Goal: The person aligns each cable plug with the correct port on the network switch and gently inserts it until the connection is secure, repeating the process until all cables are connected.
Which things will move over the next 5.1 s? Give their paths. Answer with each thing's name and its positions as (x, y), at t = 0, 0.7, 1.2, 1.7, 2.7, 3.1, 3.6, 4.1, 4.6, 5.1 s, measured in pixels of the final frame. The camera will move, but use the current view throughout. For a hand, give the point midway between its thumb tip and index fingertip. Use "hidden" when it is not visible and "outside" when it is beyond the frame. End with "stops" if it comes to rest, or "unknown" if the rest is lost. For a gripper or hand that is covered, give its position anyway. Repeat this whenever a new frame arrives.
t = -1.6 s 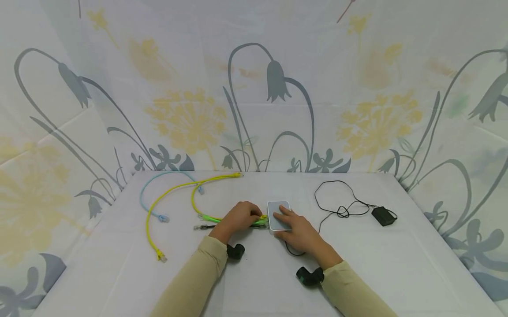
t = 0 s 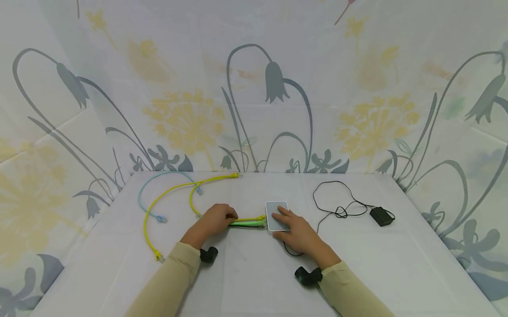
left hand: (238, 220) (221, 220) (205, 226) (189, 235) (157, 244) (160, 252) (167, 250) (180, 238) (189, 231) (200, 220)

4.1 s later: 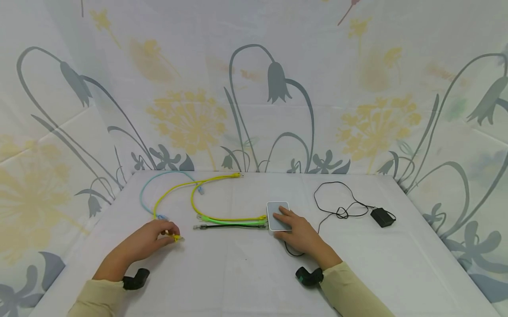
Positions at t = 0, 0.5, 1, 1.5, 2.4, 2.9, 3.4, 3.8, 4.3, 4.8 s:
yellow ethernet cable: (171, 190) (172, 192) (172, 193) (174, 195) (179, 197) (179, 197) (180, 197) stops
left hand: (181, 237) (190, 231) (202, 219) (216, 216) (235, 210) (237, 209) (242, 210) (245, 211) (250, 212) (254, 212)

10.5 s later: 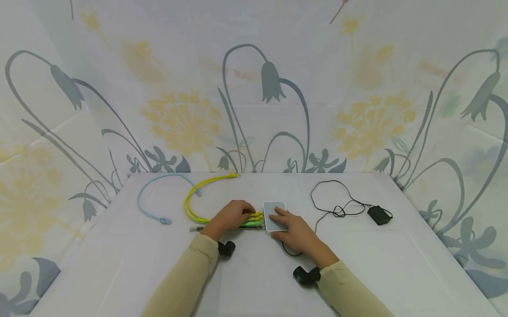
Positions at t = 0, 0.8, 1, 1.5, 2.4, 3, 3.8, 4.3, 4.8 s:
left hand: (256, 213) (243, 216) (239, 216) (228, 213) (204, 210) (184, 215) (177, 222) (177, 222) (166, 221)

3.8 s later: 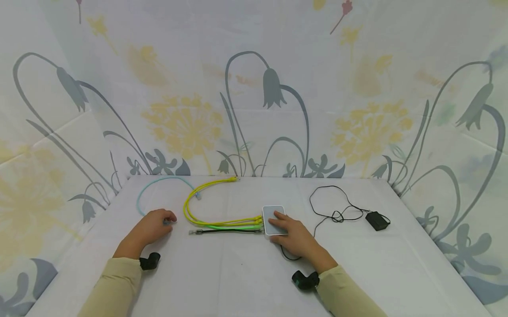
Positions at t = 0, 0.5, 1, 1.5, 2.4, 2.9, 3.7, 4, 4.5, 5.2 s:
light blue ethernet cable: (147, 186) (147, 186) (146, 186) (146, 186) (147, 186) (148, 187) (148, 190) (150, 191) (153, 193) (160, 194)
left hand: (176, 225) (176, 224) (166, 224) (167, 224) (173, 219) (180, 218) (191, 214) (196, 213) (206, 212) (220, 211)

